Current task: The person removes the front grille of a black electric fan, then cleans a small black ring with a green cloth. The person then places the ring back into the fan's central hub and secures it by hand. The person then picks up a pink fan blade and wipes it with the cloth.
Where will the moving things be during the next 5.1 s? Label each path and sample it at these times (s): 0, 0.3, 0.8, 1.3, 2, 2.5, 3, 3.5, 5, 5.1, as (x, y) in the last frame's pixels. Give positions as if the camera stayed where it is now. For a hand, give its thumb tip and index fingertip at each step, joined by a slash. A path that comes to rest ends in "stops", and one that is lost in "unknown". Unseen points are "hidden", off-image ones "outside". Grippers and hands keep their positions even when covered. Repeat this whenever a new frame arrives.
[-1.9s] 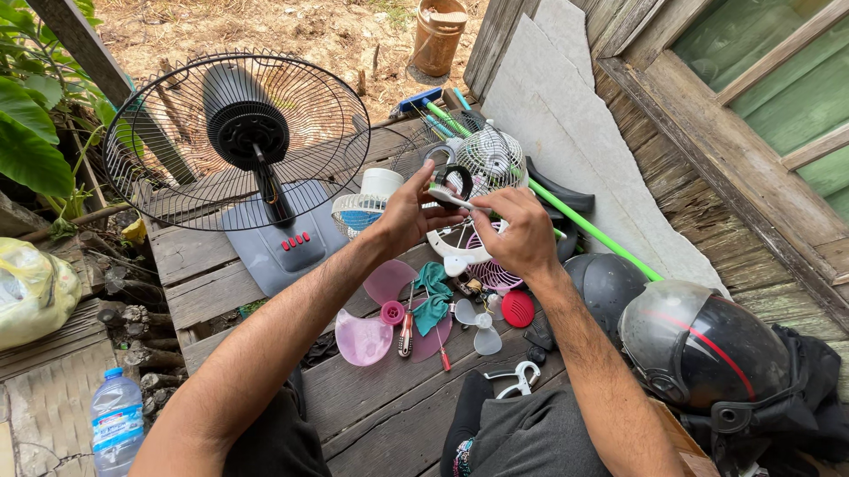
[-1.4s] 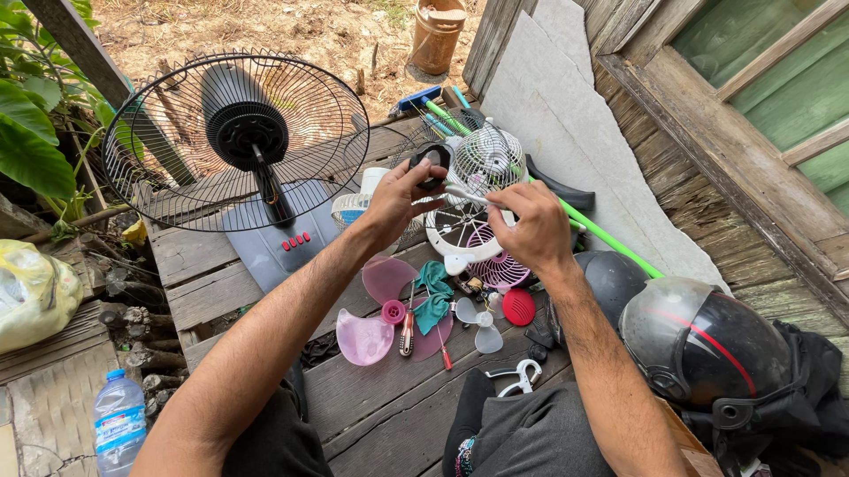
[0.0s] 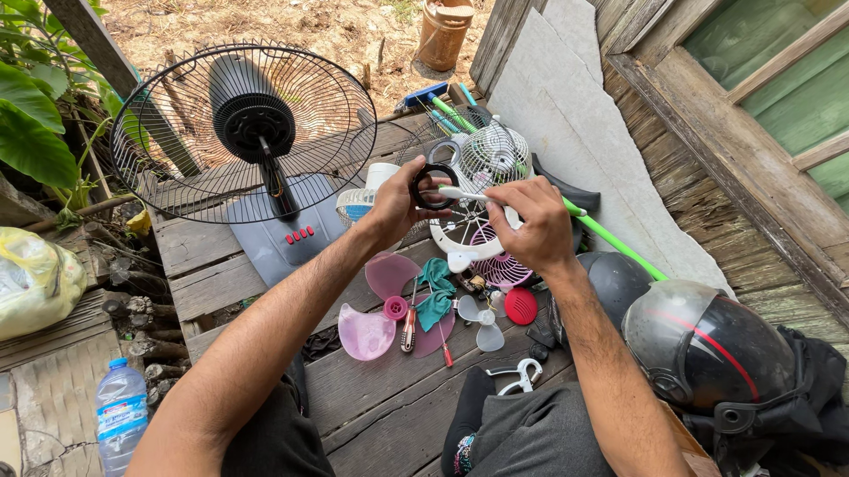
black plastic ring: (434, 187) (439, 206) (430, 197) (415, 213) (418, 250) (423, 258) (424, 255) (451, 233) (515, 148) (522, 158)
white and green toothbrush: (499, 200) (506, 199) (481, 218) (506, 266) (470, 291) (459, 278) (456, 268) (476, 310) stops
green cloth: (434, 293) (434, 293) (434, 293) (434, 293) (434, 293) (434, 293) (434, 293) (477, 242) (514, 197) (521, 190)
left hand: (419, 156)/(436, 185) (434, 174)/(445, 205) (425, 170)/(432, 188) (422, 198)/(415, 212) (426, 240)/(408, 251) (431, 249)/(414, 261) (431, 246)/(415, 259) (454, 214)/(450, 227) (549, 171)/(522, 133) (549, 163)/(524, 152)
right hand: (491, 205)/(489, 194) (485, 204)/(481, 193) (475, 221)/(476, 208) (493, 257)/(494, 250) (469, 296)/(468, 292) (458, 284)/(461, 277) (449, 281)/(447, 274) (496, 215)/(490, 215) (586, 132)/(564, 168) (609, 125)/(578, 159)

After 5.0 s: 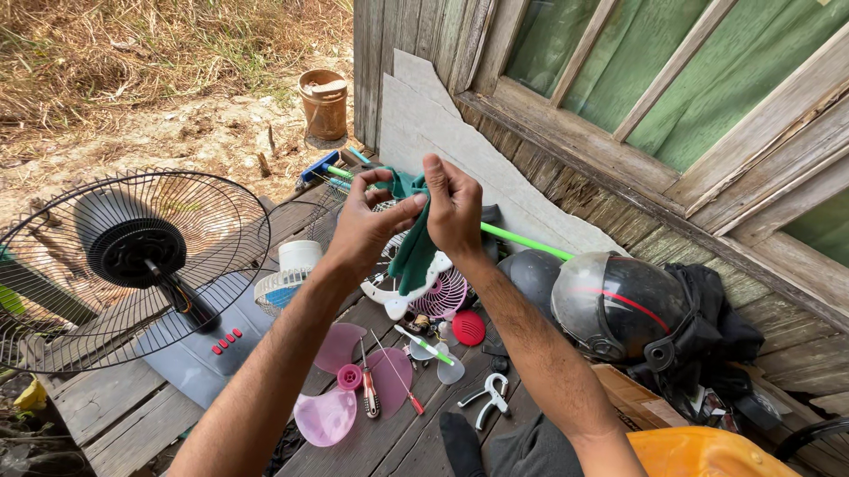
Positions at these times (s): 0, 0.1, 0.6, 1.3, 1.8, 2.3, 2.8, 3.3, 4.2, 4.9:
black plastic ring: (386, 188) (396, 194) (381, 186) (359, 173) (356, 171) (347, 165) (336, 171) (342, 179) (332, 198) (333, 219)
green cloth: (413, 228) (417, 219) (391, 216) (363, 227) (350, 226) (363, 229) (366, 236) (373, 233) (362, 244) (361, 248)
left hand: (417, 200)/(391, 173) (416, 193)/(400, 188) (366, 166)/(386, 175) (329, 163)/(347, 171) (344, 182)/(352, 165) (346, 206)/(324, 143) (353, 209)/(321, 139) (366, 219)/(324, 144) (354, 229)/(308, 153) (343, 252)/(323, 185)
right hand: (434, 160)/(432, 193) (451, 149)/(440, 183) (383, 180)/(391, 160) (356, 201)/(356, 183) (346, 200)/(350, 185) (373, 181)/(345, 190) (368, 179)/(342, 191) (377, 171)/(354, 181) (365, 175)/(341, 190) (357, 189)/(336, 201)

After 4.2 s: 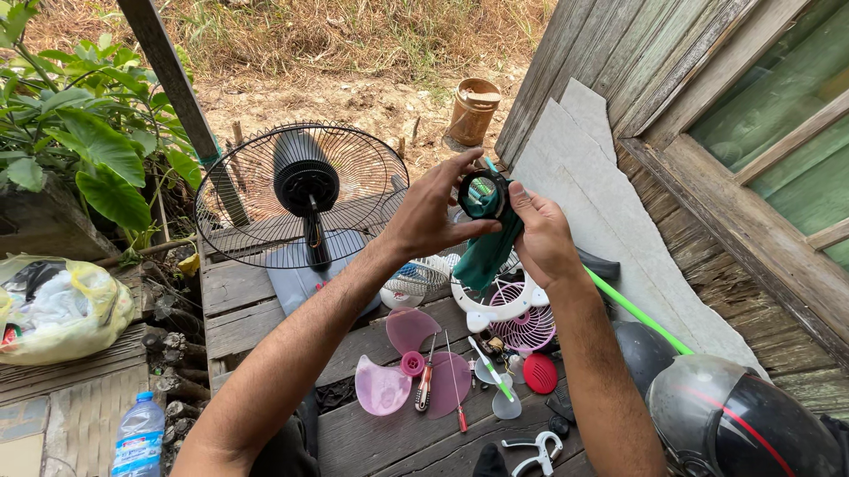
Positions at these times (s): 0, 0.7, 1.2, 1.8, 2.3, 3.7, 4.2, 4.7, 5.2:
black plastic ring: (483, 195) (474, 213) (468, 216) (471, 229) hidden (472, 197) (467, 196) (473, 196) (509, 192)
green cloth: (487, 245) (483, 248) (483, 251) (512, 238) (447, 257) (453, 258) (463, 245) (468, 237) (499, 234)
left hand: (493, 228)/(479, 149) (472, 246)/(481, 180) (484, 232)/(464, 193) (465, 225)/(465, 226) (464, 218)/(470, 216) (466, 223)/(469, 209) (464, 221)/(464, 209) (475, 218)/(469, 207) (497, 211)/(496, 207)
right hand: (520, 183)/(491, 190) (505, 194)/(481, 198) (501, 194)/(477, 207) (538, 184)/(526, 188) (465, 214)/(452, 206) (478, 196)/(477, 182) (482, 196)/(484, 185) (481, 193)/(485, 181) (518, 188)/(518, 171)

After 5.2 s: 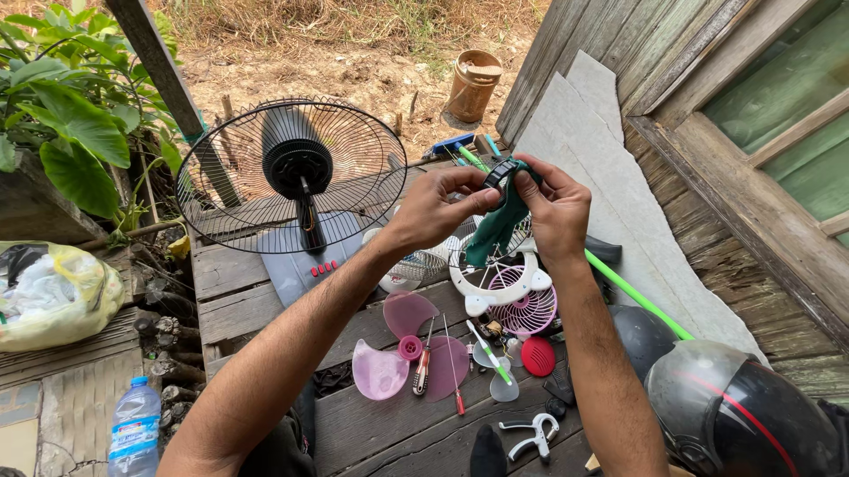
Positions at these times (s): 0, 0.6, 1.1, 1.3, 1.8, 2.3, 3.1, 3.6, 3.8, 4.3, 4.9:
black plastic ring: (507, 178) (518, 175) (526, 158) (522, 165) (497, 195) (492, 187) (488, 193) (489, 190) (465, 198) (456, 165) (435, 176)
green cloth: (496, 221) (522, 222) (506, 218) (506, 226) (500, 235) (485, 227) (490, 226) (464, 260) (485, 198) (448, 237) (440, 241)
left hand: (495, 198)/(493, 194) (508, 188)/(507, 200) (515, 182)/(521, 175) (513, 194)/(517, 186) (483, 178)/(489, 203) (488, 186)/(487, 207) (485, 201)/(478, 205) (481, 228)/(477, 205) (470, 201)/(456, 190) (443, 173)/(448, 169) (441, 182)/(433, 156)
right hand: (517, 173)/(516, 155) (531, 175)/(537, 160) (538, 169)/(537, 157) (531, 170)/(533, 160) (510, 184)/(521, 166) (498, 178)/(506, 159) (495, 186)/(493, 161) (480, 186)/(470, 186) (476, 187)/(476, 167) (472, 180)/(461, 169) (432, 219)/(439, 190)

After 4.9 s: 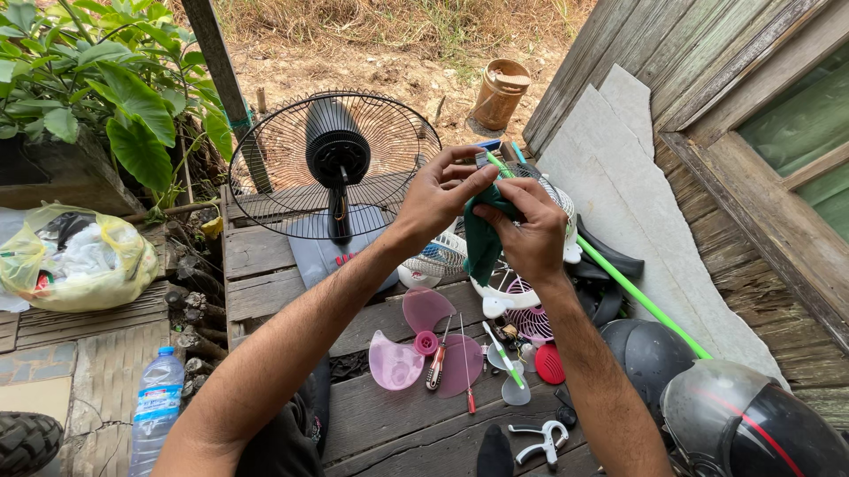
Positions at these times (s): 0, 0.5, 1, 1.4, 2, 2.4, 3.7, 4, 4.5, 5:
black plastic ring: (483, 170) (466, 194) (455, 196) (447, 181) (394, 203) (369, 238) (390, 215) (394, 210) (386, 231) (382, 215)
green cloth: (483, 232) (480, 247) (467, 245) (439, 260) (382, 261) (388, 237) (389, 267) (395, 254) (400, 220) (388, 257)
left hand: (490, 175)/(481, 151) (461, 167)/(478, 195) (444, 173)/(469, 192) (432, 168)/(448, 168) (379, 176)/(394, 189) (369, 198)/(359, 243) (378, 200)/(389, 189) (381, 197)/(394, 197) (377, 192)/(389, 238) (364, 181)/(382, 219)
right hand: (477, 210)/(487, 183) (472, 233)/(463, 211) (473, 202)/(473, 193) (441, 205)/(435, 201) (407, 226)/(384, 212) (386, 235)/(369, 223) (393, 236)/(381, 222) (402, 237)/(386, 226) (400, 230)/(383, 219) (391, 239)/(380, 227)

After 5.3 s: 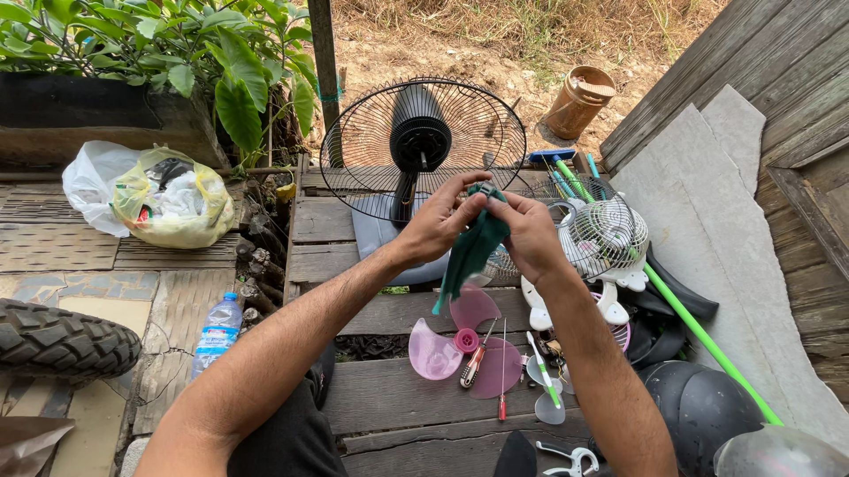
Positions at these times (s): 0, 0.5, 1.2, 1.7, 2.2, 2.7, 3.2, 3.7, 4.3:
black plastic ring: (480, 193) (480, 201) (470, 206) (469, 209) (467, 214) (471, 221) (471, 225) (483, 228) (474, 220)
left hand: (482, 200)/(487, 176) (482, 213)/(484, 184) (484, 231)/(476, 180) (475, 235)/(479, 180) (471, 237)/(478, 183) (471, 244)/(484, 182) (473, 244)/(487, 185) (478, 248)/(496, 200) (480, 238)/(468, 210)
right hand: (491, 197)/(477, 195) (491, 216)/(474, 221) (487, 205)/(490, 200) (491, 204)/(493, 197) (487, 204)/(489, 196) (486, 204)/(489, 197) (485, 208)/(488, 198) (501, 190)/(499, 189) (490, 195)/(490, 192)

